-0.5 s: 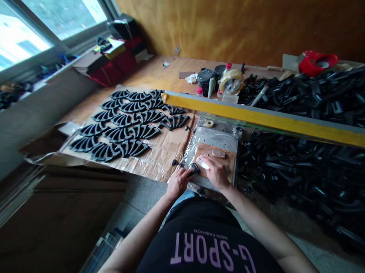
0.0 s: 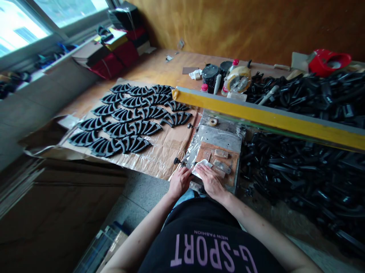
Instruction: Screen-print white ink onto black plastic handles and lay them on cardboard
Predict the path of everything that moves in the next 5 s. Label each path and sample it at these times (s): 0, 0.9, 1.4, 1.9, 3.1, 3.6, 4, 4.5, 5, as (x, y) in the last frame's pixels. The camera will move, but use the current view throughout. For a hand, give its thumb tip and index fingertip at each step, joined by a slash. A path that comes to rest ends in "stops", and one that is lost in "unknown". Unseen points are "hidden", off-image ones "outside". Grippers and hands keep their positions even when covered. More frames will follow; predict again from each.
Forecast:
aluminium screen-printing frame with yellow edge: (262, 115) (262, 115) (262, 115) (262, 115) (262, 115) (262, 115) (238, 143) (217, 159) (217, 157)
clear squeegee block: (236, 97) (236, 97) (236, 97) (236, 97) (236, 97) (236, 97) (236, 97) (220, 140) (216, 157)
black plastic handle: hidden hidden hidden hidden hidden (218, 158) (173, 149) stops
left hand: (193, 176)/(194, 173) (192, 175)/(194, 168) (190, 174)/(194, 173) (193, 174)/(195, 168) (209, 161)/(211, 156) (191, 127)/(191, 120) (182, 120)/(194, 126) (192, 157)/(191, 148) (191, 157)/(191, 149)
right hand: (202, 175)/(193, 166) (268, 149)/(263, 147) unknown

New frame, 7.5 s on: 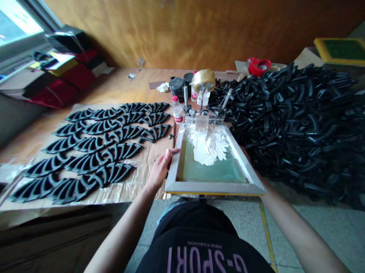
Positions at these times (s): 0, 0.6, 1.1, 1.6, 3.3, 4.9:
aluminium screen-printing frame with yellow edge: (210, 157) (205, 159) (206, 160) (232, 123) (210, 155) (221, 134)
clear squeegee block: (201, 126) (202, 163) (198, 157) (207, 110) stops
left hand: (171, 150)/(179, 151) (181, 166)/(178, 158) (181, 165)/(178, 157) (160, 118)/(175, 119) (172, 149)/(179, 150) (161, 124)/(175, 126)
right hand: (231, 149)/(225, 151) (211, 163)/(207, 166) (205, 157)/(201, 156) (229, 133)/(229, 137) (231, 145)/(227, 146) (231, 131)/(230, 132)

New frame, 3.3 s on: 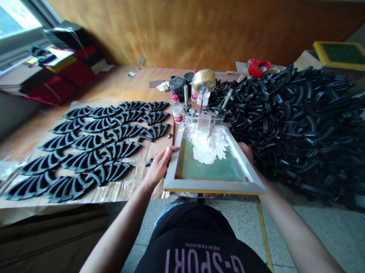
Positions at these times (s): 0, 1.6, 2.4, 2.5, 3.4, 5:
aluminium screen-printing frame with yellow edge: (209, 155) (221, 134) (210, 113) (210, 113) (208, 158) (224, 128)
black plastic handle: hidden (205, 159) (141, 174) (142, 174) (146, 168) (146, 168)
left hand: (171, 148)/(178, 149) (161, 123)/(175, 125) (149, 170)/(151, 176) unknown
right hand: (231, 145)/(226, 147) (230, 132)/(229, 132) (246, 147)/(242, 147) (251, 145)/(246, 147) unknown

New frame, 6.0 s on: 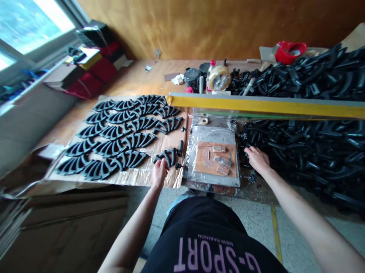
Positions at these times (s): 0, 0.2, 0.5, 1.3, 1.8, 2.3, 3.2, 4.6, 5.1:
aluminium screen-printing frame with yellow edge: (257, 108) (257, 108) (257, 108) (257, 108) (257, 108) (257, 108) (217, 155) (246, 123) (226, 113)
black plastic handle: (180, 148) (180, 148) (178, 145) (175, 154) stops
black plastic handle: (159, 159) (158, 158) (157, 157) (152, 167) (154, 167) (155, 165) (158, 158) stops
black plastic handle: hidden hidden hidden (216, 153) (209, 155) (208, 155) hidden (218, 154) (187, 162)
left hand: (165, 159)/(167, 165) (168, 150)/(169, 154) (183, 144)/(181, 140) (163, 173)/(163, 173) (160, 168)/(155, 169) unknown
right hand: (250, 155)/(245, 153) (253, 154)/(247, 151) (258, 154)/(255, 153) (223, 154)/(226, 152) (222, 156)/(223, 155) (218, 157)/(217, 153) (240, 130)/(243, 119) unknown

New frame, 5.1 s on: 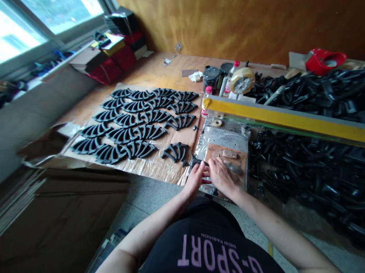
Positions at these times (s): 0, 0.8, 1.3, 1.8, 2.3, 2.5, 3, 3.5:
aluminium screen-printing frame with yellow edge: (279, 120) (279, 120) (279, 120) (279, 120) (279, 120) (279, 120) (279, 120) (229, 156)
black plastic handle: (185, 151) (179, 149) (179, 138) (182, 138) stops
black plastic handle: (180, 151) (175, 152) (175, 138) stops
black plastic handle: (174, 152) (169, 156) (169, 140) stops
black plastic handle: (168, 155) (163, 162) (163, 142) stops
black plastic handle: (198, 163) (182, 144) (183, 137) (187, 138) stops
left hand: (204, 163)/(207, 168) (168, 161)/(171, 168) (168, 142)/(169, 148) (167, 150)/(167, 155) (186, 151)/(183, 153) (198, 150)/(195, 151) (198, 130)/(196, 131) (201, 139)/(204, 142)
right hand: (207, 164)/(209, 166) (185, 150)/(185, 149) (183, 144)/(185, 140) (207, 150)/(205, 147) (277, 170)/(272, 167) (253, 161)/(252, 161) (236, 163)/(228, 158) unknown

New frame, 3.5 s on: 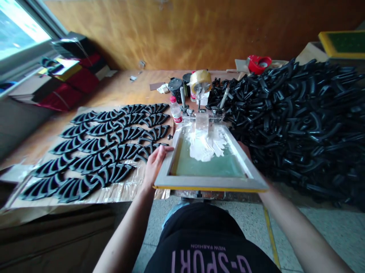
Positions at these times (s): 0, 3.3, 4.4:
clear squeegee block: (201, 124) (201, 124) (199, 147)
left hand: (165, 147)/(173, 149) (168, 158)/(175, 156) (176, 168)/(173, 160)

